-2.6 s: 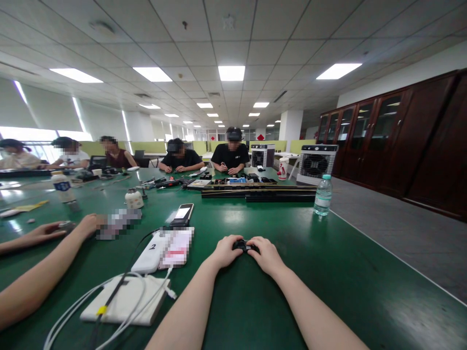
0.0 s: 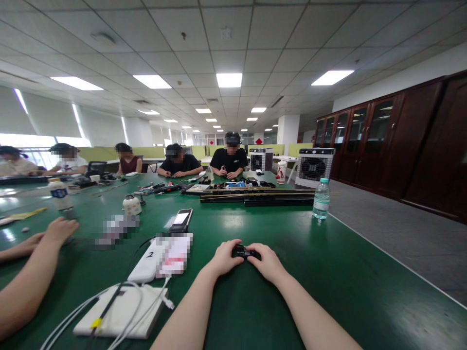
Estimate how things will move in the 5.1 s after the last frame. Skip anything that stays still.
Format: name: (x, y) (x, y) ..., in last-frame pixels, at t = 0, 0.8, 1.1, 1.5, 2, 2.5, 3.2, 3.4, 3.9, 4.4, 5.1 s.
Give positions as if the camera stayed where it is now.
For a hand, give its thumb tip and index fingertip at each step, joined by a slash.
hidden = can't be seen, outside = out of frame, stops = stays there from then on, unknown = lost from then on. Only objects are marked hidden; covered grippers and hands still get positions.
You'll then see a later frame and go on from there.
small battery: hidden hidden (249, 247) (258, 238) (264, 236) (263, 236) (263, 236) (262, 236) (255, 240) hidden hidden
right hand: (250, 258)/(245, 250) (250, 257)/(246, 251) (252, 250)/(248, 245) (257, 242)/(257, 238) (263, 237)/(264, 234) (266, 237)/(265, 234) (265, 237)/(265, 234) (262, 237)/(263, 235) (255, 244)/(252, 238) (250, 256)/(245, 251) (249, 259)/(245, 254)

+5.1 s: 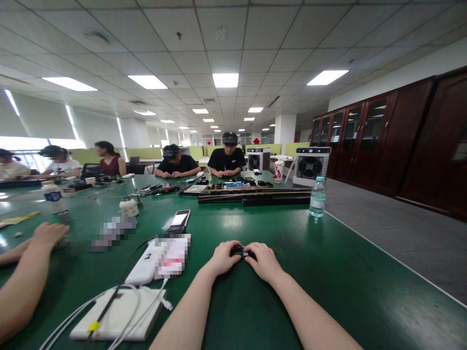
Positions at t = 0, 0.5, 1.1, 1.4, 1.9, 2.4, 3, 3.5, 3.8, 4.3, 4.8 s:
small battery: hidden hidden hidden hidden hidden hidden hidden hidden (251, 243) (258, 236) (263, 234)
right hand: (247, 258)/(243, 253) (250, 255)/(246, 248) (252, 254)/(247, 247) (252, 254)/(248, 247) (251, 254)/(247, 245) (248, 256)/(245, 250) (249, 257)/(246, 252) (249, 252)/(246, 248) (252, 246)/(249, 241) (257, 238)/(257, 237) (263, 235)/(263, 233)

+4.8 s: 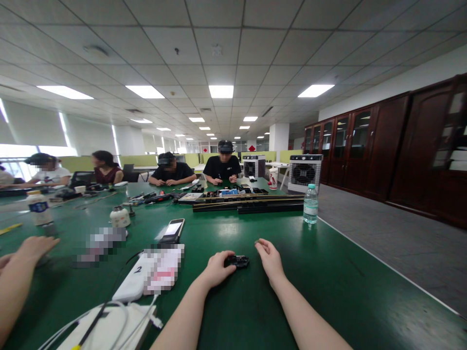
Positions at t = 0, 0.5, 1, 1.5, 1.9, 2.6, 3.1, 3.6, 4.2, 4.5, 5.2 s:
right hand: (257, 243)/(258, 241) (260, 243)/(259, 240) (260, 242)/(258, 241) (257, 242)/(258, 240) (250, 245)/(250, 242) (243, 263)/(238, 258) (244, 269)/(238, 261) (246, 267)/(241, 256) stops

